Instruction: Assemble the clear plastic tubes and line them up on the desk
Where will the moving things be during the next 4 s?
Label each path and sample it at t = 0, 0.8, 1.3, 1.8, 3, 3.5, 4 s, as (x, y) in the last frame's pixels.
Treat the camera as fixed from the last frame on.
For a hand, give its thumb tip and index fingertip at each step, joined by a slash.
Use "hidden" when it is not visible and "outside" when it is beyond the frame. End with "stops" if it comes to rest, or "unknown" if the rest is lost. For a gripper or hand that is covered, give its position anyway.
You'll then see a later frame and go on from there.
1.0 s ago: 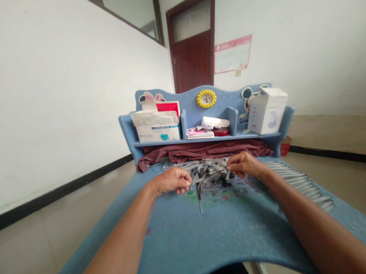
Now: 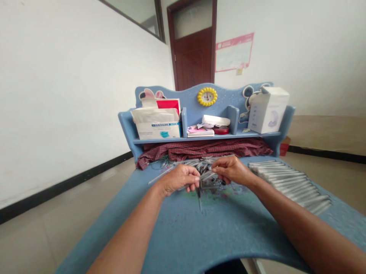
clear plastic pen barrel: (200, 177) (196, 164) (200, 168) (205, 170) (206, 175) (205, 176) (206, 178)
small black pen tip: hidden hidden hidden (216, 161) (216, 166) (215, 168) (213, 172)
left hand: (201, 180)/(200, 181) (198, 167)/(198, 165) (201, 171)/(201, 170) (204, 176)/(204, 174) (206, 179)/(205, 179) stops
right hand: (214, 170)/(213, 171) (216, 178)/(217, 178) (213, 176)/(212, 177) (219, 161)/(218, 160) (219, 166)/(215, 164) (217, 167)/(214, 166) (213, 172)/(209, 170)

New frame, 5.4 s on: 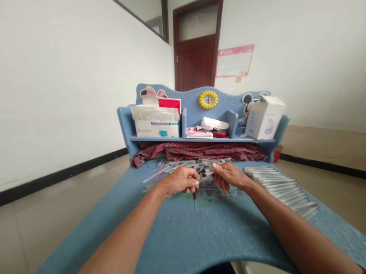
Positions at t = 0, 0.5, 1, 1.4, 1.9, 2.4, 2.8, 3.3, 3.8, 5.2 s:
clear plastic pen barrel: (205, 179) (206, 179) (205, 180) (206, 181) (206, 181) (207, 168) (209, 167) (207, 168) (207, 166) (198, 171)
left hand: (200, 185)/(200, 183) (200, 185)/(200, 184) (199, 187)/(199, 184) (200, 189)/(201, 189) (202, 186)/(203, 185) (175, 167)/(176, 169) (177, 172)/(178, 175) (193, 182)/(188, 183) (188, 182)/(188, 183) (185, 165)/(183, 165)
right hand: (212, 168)/(216, 183) (211, 169)/(217, 183) (209, 176)/(216, 185) (209, 178)/(219, 188) (208, 184)/(214, 188) (213, 169)/(218, 175) (214, 170)/(218, 175) (213, 170)/(217, 175) (213, 169)/(217, 175) (208, 174)/(213, 183)

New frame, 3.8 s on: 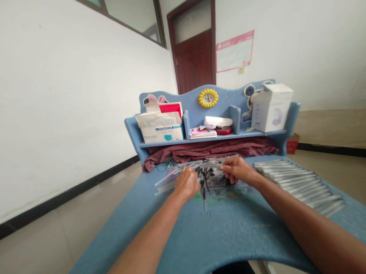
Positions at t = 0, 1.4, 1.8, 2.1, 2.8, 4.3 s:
clear plastic pen barrel: (213, 165) (203, 171) (204, 170) (203, 170) (204, 166) hidden
left hand: (196, 182)/(196, 183) (189, 167)/(188, 167) (189, 167)/(187, 168) (189, 168)/(187, 169) (200, 165)/(201, 164) (185, 186)/(192, 186)
right hand: (219, 168)/(224, 173) (213, 174)/(219, 182) (214, 173)/(219, 181) (213, 174)/(219, 182) (213, 169)/(210, 167) (252, 192)/(251, 196)

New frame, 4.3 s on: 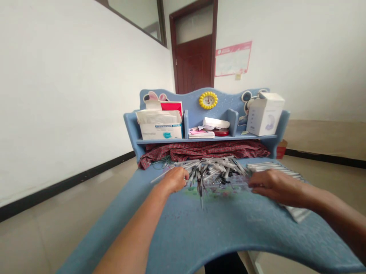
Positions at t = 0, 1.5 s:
right hand: (247, 188)/(245, 192) (208, 180)/(207, 183)

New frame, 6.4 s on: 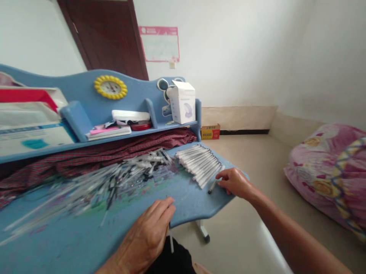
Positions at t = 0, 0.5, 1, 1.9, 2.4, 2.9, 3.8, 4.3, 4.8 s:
translucent pen with black end: (216, 183) (206, 182) (224, 178) (226, 175) (210, 182) (207, 182) stops
slim black and clear pen part: (170, 236) (140, 239) (139, 229) (140, 224) (141, 224) (140, 224) (134, 218) (118, 220) (102, 222)
left hand: (164, 219)/(177, 210) (131, 231)/(148, 219) (132, 220)/(151, 210) (134, 213)/(147, 206) (136, 217)/(149, 208) (138, 216)/(148, 208) (127, 210)/(139, 208) (98, 201)/(108, 184) (95, 202)/(101, 204)
right hand: (220, 183)/(215, 180) (211, 184)/(208, 181) (222, 180)/(221, 179) (240, 181)/(231, 174) (218, 183)/(222, 185) (216, 180)/(219, 184) (168, 207)/(164, 210) (119, 184)/(119, 186) (139, 178)/(143, 181)

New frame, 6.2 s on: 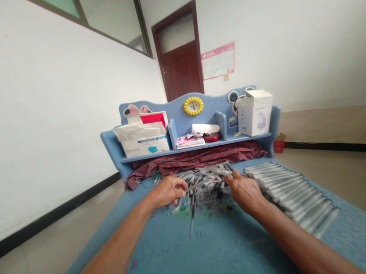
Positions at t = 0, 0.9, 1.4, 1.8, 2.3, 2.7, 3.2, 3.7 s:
clear plastic pen barrel: hidden (204, 195) (196, 174) (201, 181) (196, 183) (197, 184) (207, 193) (197, 199)
small black pen tip: hidden (247, 229) (247, 229) (247, 226) (206, 177) (211, 181) (214, 173) (229, 162)
thin black pen refill: hidden hidden hidden hidden hidden hidden (212, 181) (221, 172)
left hand: (186, 195)/(187, 193) (195, 203)/(197, 203) (197, 189)/(197, 188) (200, 195)/(199, 191) (195, 198)/(196, 195) (199, 197)/(198, 196) (205, 209)/(204, 207) (193, 212)/(192, 209)
right hand: (235, 183)/(228, 184) (226, 189)/(215, 182) (249, 220)/(242, 219) (258, 227)/(254, 233) (209, 178)/(213, 175) (216, 182)/(215, 180) (217, 176)/(219, 173) (230, 161)/(236, 159)

